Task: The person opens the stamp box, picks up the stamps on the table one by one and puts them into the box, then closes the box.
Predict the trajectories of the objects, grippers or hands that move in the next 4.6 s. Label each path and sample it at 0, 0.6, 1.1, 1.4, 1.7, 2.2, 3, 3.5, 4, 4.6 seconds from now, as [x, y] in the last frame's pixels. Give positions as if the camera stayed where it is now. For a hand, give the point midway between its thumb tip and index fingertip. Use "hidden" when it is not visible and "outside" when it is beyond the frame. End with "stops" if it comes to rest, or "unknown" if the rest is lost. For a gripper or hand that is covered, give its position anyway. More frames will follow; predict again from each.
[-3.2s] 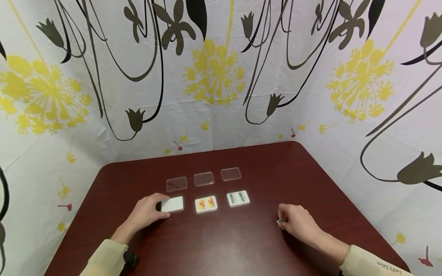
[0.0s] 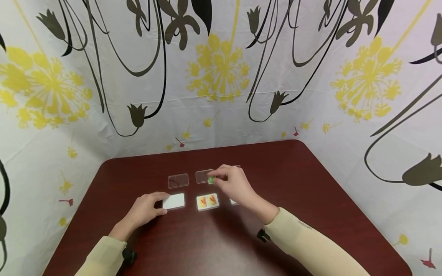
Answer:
small green stamp: [211, 180] [191, 182] [180, 191] [179, 197] stops
right hand: [214, 178] [193, 179] [184, 190] [184, 194] [184, 197] [184, 197] [185, 189] [199, 195] [246, 203] [283, 200]

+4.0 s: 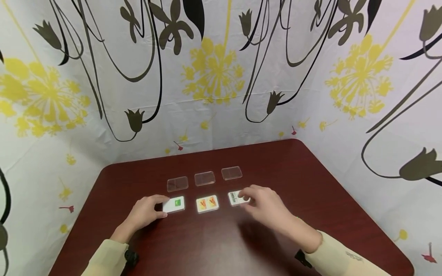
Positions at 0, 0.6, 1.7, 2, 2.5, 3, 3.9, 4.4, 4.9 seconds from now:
small green stamp: [293, 220] [293, 220] [293, 219] [292, 218] [291, 217] [284, 211] [243, 188] [213, 185] [181, 185]
right hand: [243, 203] [281, 199] [295, 217] [296, 219] [292, 220] [286, 212] [245, 187] [215, 183] [183, 181]

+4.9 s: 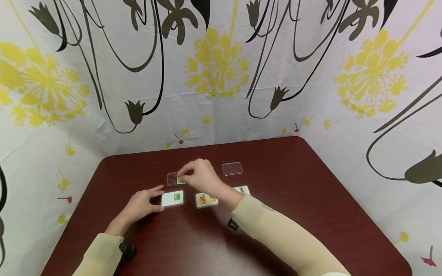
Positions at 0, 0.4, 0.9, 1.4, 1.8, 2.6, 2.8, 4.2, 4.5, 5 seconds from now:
small green stamp: [181, 180] [168, 191] [169, 195] [168, 197] stops
left hand: [169, 199] [169, 199] [168, 198] [168, 198] [168, 198] [169, 198] [169, 197] [175, 176] stops
right hand: [183, 177] [171, 188] [173, 192] [174, 194] [174, 194] [170, 192] [169, 188] [189, 174] stops

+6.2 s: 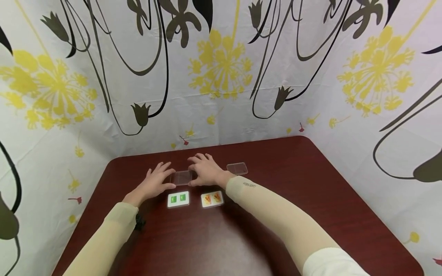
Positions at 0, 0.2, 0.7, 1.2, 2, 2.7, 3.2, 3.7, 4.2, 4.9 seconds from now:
clear plastic box lid: [182, 178] [181, 180] [180, 191] [178, 197] stops
left hand: [180, 179] [180, 181] [177, 193] unknown
right hand: [193, 178] [193, 181] [192, 193] [191, 199] [191, 201] [191, 202] [191, 202] [188, 198] [190, 190] [211, 174]

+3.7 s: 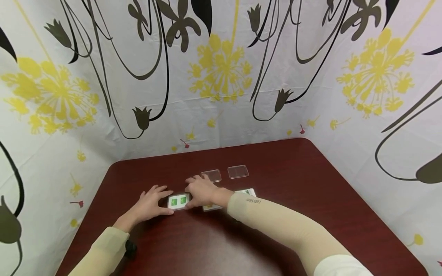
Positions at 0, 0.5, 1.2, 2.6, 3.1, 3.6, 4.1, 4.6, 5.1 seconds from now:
clear plastic box lid: [212, 176] [212, 176] [212, 176] [211, 176] [209, 176] [208, 176] [210, 182] [212, 190] [212, 200]
left hand: [177, 200] [184, 189] [200, 174] [209, 178] [208, 177] [207, 178] [208, 184] [209, 192] [210, 202]
right hand: [189, 200] [191, 193] [212, 177] [220, 175] [220, 175] [219, 176] [221, 181] [223, 190] [224, 199]

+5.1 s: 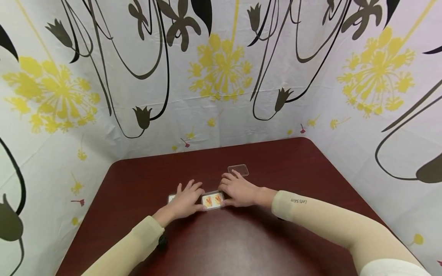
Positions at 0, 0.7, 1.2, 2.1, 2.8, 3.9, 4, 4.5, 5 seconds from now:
left hand: [211, 201] [211, 201] [208, 200] [207, 198] [218, 180] [234, 170] stops
right hand: [224, 198] [223, 201] [221, 199] [220, 199] [224, 183] [246, 169] stops

